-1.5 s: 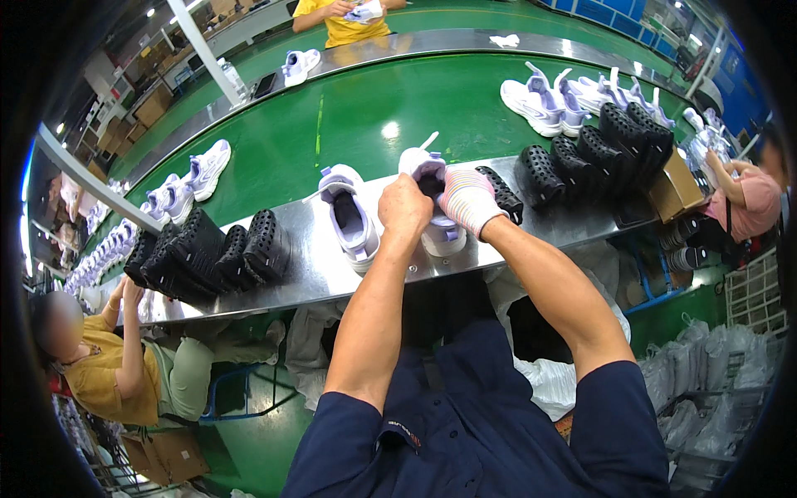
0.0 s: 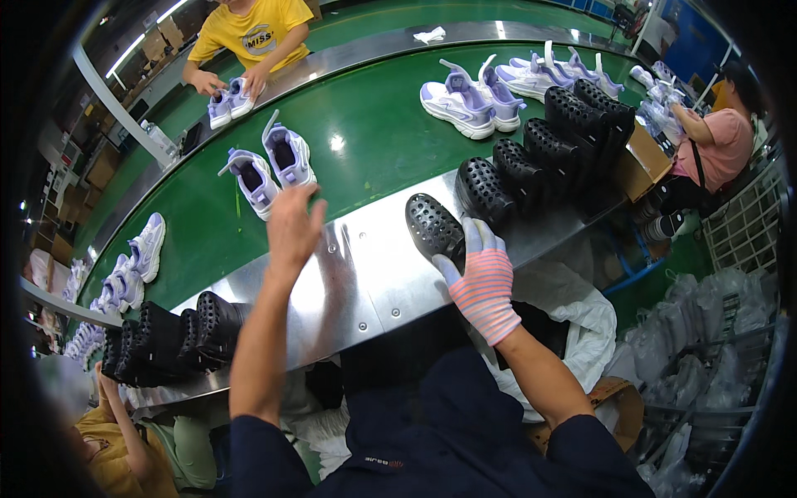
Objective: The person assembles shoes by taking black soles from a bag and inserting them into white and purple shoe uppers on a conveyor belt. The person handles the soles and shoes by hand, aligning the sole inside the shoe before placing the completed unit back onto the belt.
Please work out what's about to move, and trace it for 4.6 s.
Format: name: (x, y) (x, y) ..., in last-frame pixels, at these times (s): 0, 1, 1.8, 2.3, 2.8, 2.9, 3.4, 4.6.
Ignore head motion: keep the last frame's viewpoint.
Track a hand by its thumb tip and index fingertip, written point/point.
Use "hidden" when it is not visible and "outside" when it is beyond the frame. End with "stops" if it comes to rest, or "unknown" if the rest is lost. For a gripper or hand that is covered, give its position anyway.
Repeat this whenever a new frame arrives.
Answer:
black perforated shoe insert: (436, 232) (429, 251) (380, 280) (361, 319) (380, 361) (375, 372) (368, 377) (433, 240)
left hand: (318, 208)/(312, 187) (404, 250)/(409, 262) (363, 296)/(372, 301) (334, 319)/(345, 326) (299, 338)/(330, 330) (300, 341)/(338, 336) (294, 341)/(337, 345) (414, 147)/(406, 135)
right hand: (441, 260)/(469, 221) (446, 267)/(459, 249) (408, 300)/(427, 247) (395, 335)/(404, 274) (392, 367)/(384, 354) (387, 375)/(378, 368) (375, 402)/(371, 408) (455, 265)/(466, 228)

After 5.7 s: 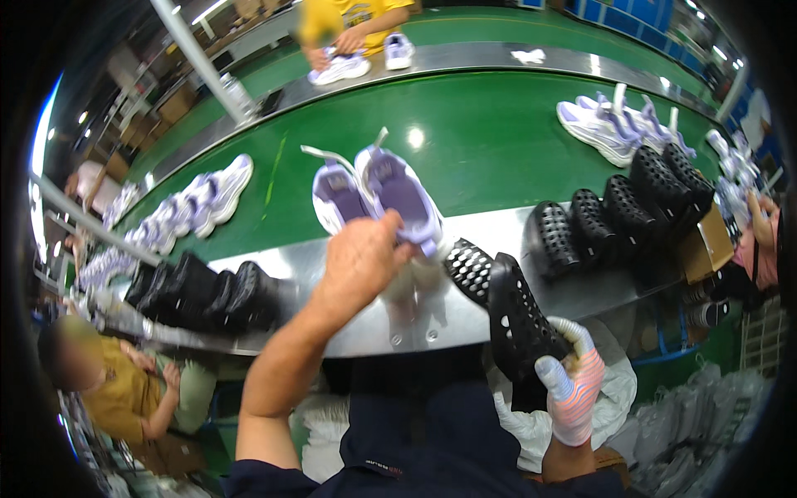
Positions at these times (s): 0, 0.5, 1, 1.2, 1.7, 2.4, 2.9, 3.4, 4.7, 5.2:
white and purple sneaker: (340, 199) (324, 286) (353, 311) (356, 308) (356, 319) (344, 300) (339, 296) (305, 357) stops
white and purple sneaker: (401, 199) (284, 322) (284, 322) (284, 322) (284, 322) (284, 322) (284, 322) (284, 322) (422, 272) (441, 258)
black perforated shoe insert: (521, 324) (332, 336) (338, 315) (351, 308) (353, 294) (355, 279) (345, 269) (345, 286) stops
black perforated shoe insert: hidden hidden hidden hidden hidden hidden (651, 185) (662, 183) hidden (443, 236)
left hand: (412, 246)/(396, 228) (317, 256)/(304, 246) (356, 251)/(353, 245) (357, 255)/(363, 250) (371, 255)/(376, 252) (352, 285)/(337, 251) (352, 274)/(336, 249) (392, 318)/(392, 303) (416, 225)/(417, 221) (443, 243)/(410, 190)
right hand: (534, 360)/(548, 322) (380, 312)/(395, 297) (373, 300)/(410, 278) (382, 291)/(415, 275) (384, 296)/(388, 284) (374, 269)/(385, 260) (369, 273)/(377, 261) (633, 219)/(654, 213) (424, 253)/(430, 250) (460, 240)/(471, 219)

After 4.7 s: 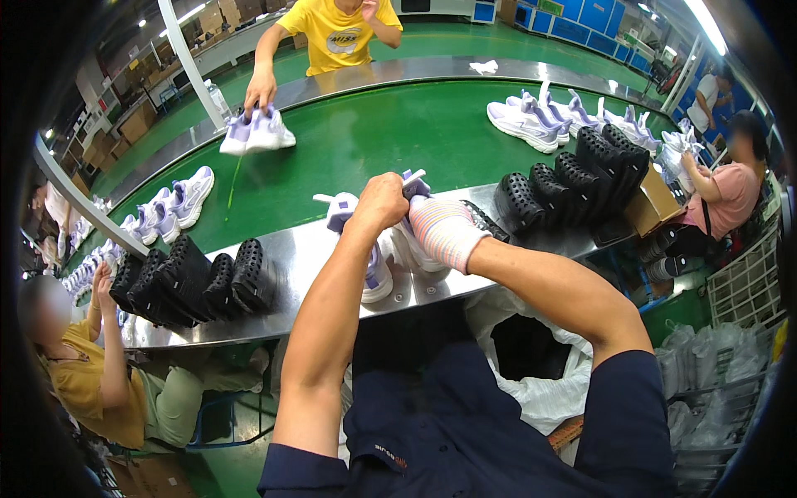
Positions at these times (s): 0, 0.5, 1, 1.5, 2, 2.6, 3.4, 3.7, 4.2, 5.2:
white and purple sneaker: (365, 255) (365, 255) (365, 255) (369, 223) (350, 149) (326, 79) stops
white and purple sneaker: (417, 230) (433, 215) (418, 213) (404, 223) (385, 157) (370, 62) stops
white and purple sneaker: (523, 123) (523, 123) (523, 123) (523, 123) (523, 123) (523, 123) (402, 155) (372, 237) (368, 240) (349, 225)
white and purple sneaker: (553, 115) (553, 115) (553, 115) (553, 115) (553, 115) (532, 109) (449, 146) (401, 208) (402, 218) (397, 209)
black perforated shoe insert: (358, 237) (358, 237) (358, 237) (357, 220) (352, 146) (339, 139) hidden hidden hidden hidden
black perforated shoe insert: hidden (431, 202) (415, 200) (402, 209) (384, 146) (373, 138) hidden hidden hidden hidden
left hand: (405, 198)/(405, 196) (430, 211)/(398, 170) (421, 215)/(400, 201) (369, 264)/(357, 233) (388, 177)/(374, 169) (415, 225)/(407, 201) (405, 163)/(366, 142) (364, 209)/(357, 202) (344, 206)/(336, 190) (474, 278)/(445, 229)
right hand: (417, 216)/(420, 217) (443, 208)/(451, 192) (436, 202)/(435, 199) (420, 210)/(434, 202) (538, 258)/(543, 246) (538, 118)/(546, 120) (430, 144)/(439, 144) (388, 221)/(399, 218) (379, 219)/(397, 216) (507, 261)/(525, 242)

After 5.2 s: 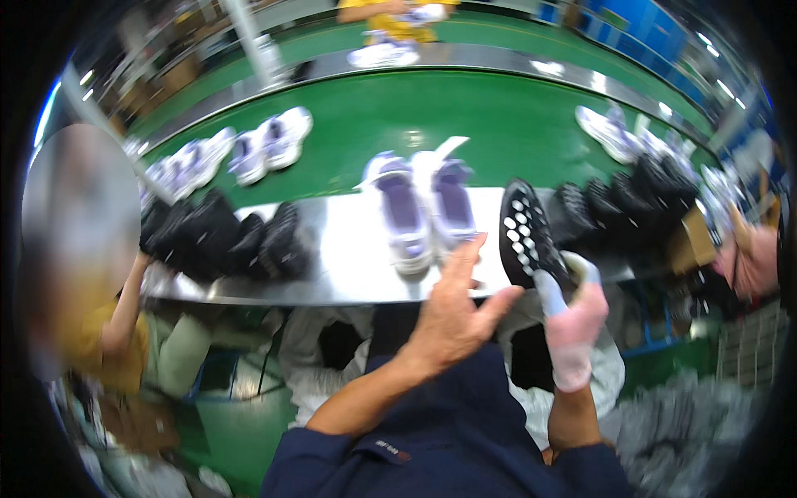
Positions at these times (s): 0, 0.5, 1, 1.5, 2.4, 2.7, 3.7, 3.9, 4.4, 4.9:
white and purple sneaker: (398, 214) (398, 214) (398, 214) (398, 214) (398, 214) (398, 214) (398, 214) (398, 214) (398, 214) (369, 208)
white and purple sneaker: (448, 205) (448, 205) (448, 205) (448, 205) (448, 205) (448, 205) (448, 227) (474, 230) (472, 214) (462, 207)
black perforated shoe insert: (528, 237) (396, 265) (183, 204) (194, 206) stops
black perforated shoe insert: hidden hidden hidden hidden (665, 153) (551, 242) (467, 209) (484, 186) (472, 198) (467, 201)
left hand: (505, 289)/(484, 231) (348, 289)/(342, 254) (183, 227)/(154, 219) (190, 216)/(174, 202) (433, 285)/(437, 267) (521, 237)/(499, 180) (435, 172)/(440, 169) (471, 174)/(479, 176) (461, 211)/(433, 167) (403, 243)/(369, 220)
right hand: (541, 275)/(562, 259) (421, 229)/(412, 220) (363, 275)/(360, 258) (422, 313)/(420, 299) (674, 178)/(691, 163) (605, 259)/(603, 241) (477, 206)/(501, 206) (483, 216)/(488, 213) (488, 211)/(497, 209) (483, 201)/(486, 199)

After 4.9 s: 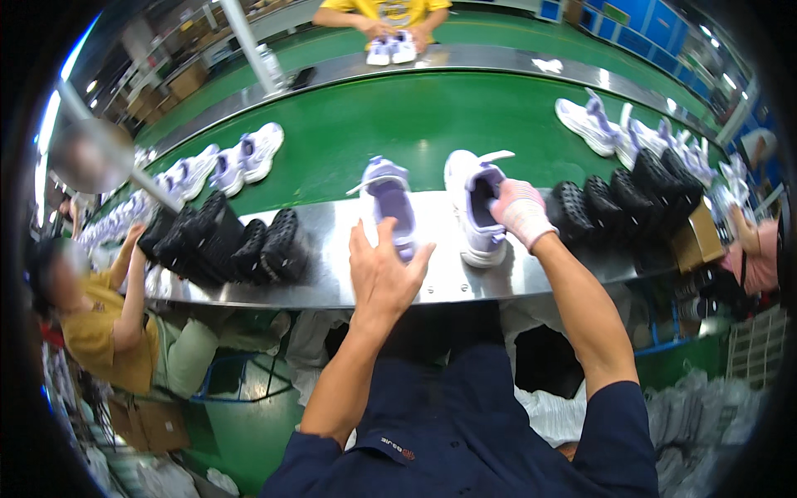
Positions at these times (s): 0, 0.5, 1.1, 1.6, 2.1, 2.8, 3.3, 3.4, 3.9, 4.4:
white and purple sneaker: (389, 209) (395, 212) (395, 212) (395, 212) (421, 214) (434, 228) (426, 218) (419, 218) (412, 218) (407, 218)
black perforated shoe insert: (182, 227) (171, 232) (310, 249) (412, 236) (449, 228) (422, 202) (417, 208) (409, 206) (407, 203) (405, 198)
left hand: (421, 243)/(388, 221) (180, 239)/(172, 238) (387, 320)/(366, 307) (397, 298)/(349, 229) (411, 194)/(384, 170) (419, 193)/(417, 185) (410, 187)/(406, 182) (404, 189)/(400, 178) (395, 211)/(385, 203) (397, 214)/(374, 191)
right hand: (497, 202)/(501, 200) (497, 208)/(502, 196) (348, 273)/(340, 259) (440, 287)/(432, 249) (468, 238)/(476, 250) (445, 231)/(447, 226) (437, 212)/(452, 196) (425, 228)/(446, 208) (428, 210)/(432, 210) (430, 199)/(442, 196)

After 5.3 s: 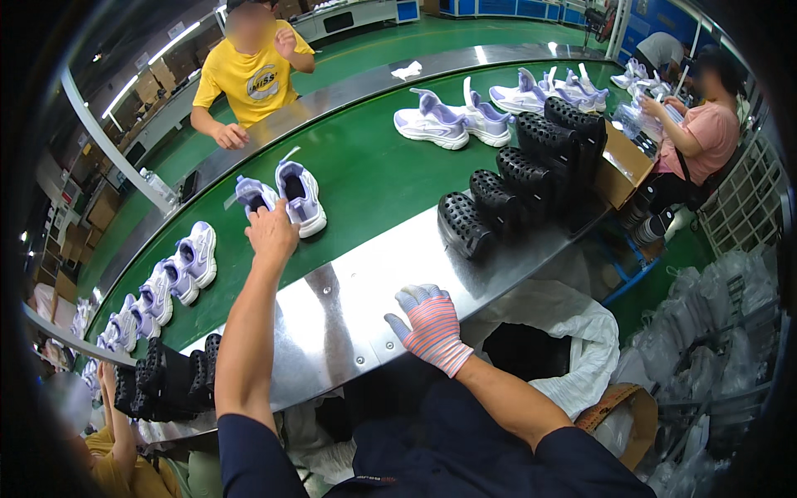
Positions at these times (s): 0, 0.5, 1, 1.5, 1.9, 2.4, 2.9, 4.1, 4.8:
white and purple sneaker: (259, 203) (250, 135) stops
white and purple sneaker: (300, 197) (267, 110) stops
white and purple sneaker: (431, 124) (431, 124) (431, 124) (366, 144) (305, 290) (303, 297) stops
white and purple sneaker: (483, 121) (483, 121) (483, 124) (402, 141) (332, 259) (340, 284) (340, 284) (392, 268) (385, 254)
black perforated shoe insert: (545, 134) (545, 134) (545, 134) (545, 134) (545, 134) (546, 134) (458, 211) (384, 251) (378, 238)
left hand: (294, 225)/(281, 207) (353, 271)/(339, 257) (361, 275)/(349, 260) (361, 271)/(339, 246) (310, 293)/(284, 279) (312, 349)/(305, 334) (387, 300)/(343, 247) (368, 237)/(359, 215) (365, 254)/(336, 232)
right hand: (389, 318)/(402, 295) (426, 115)/(437, 117) (480, 110)/(482, 107) (390, 134)/(394, 131) (341, 276)/(341, 269) (540, 177)/(558, 157) (505, 225)/(504, 198) (396, 265)/(401, 258) (396, 240)/(400, 235)

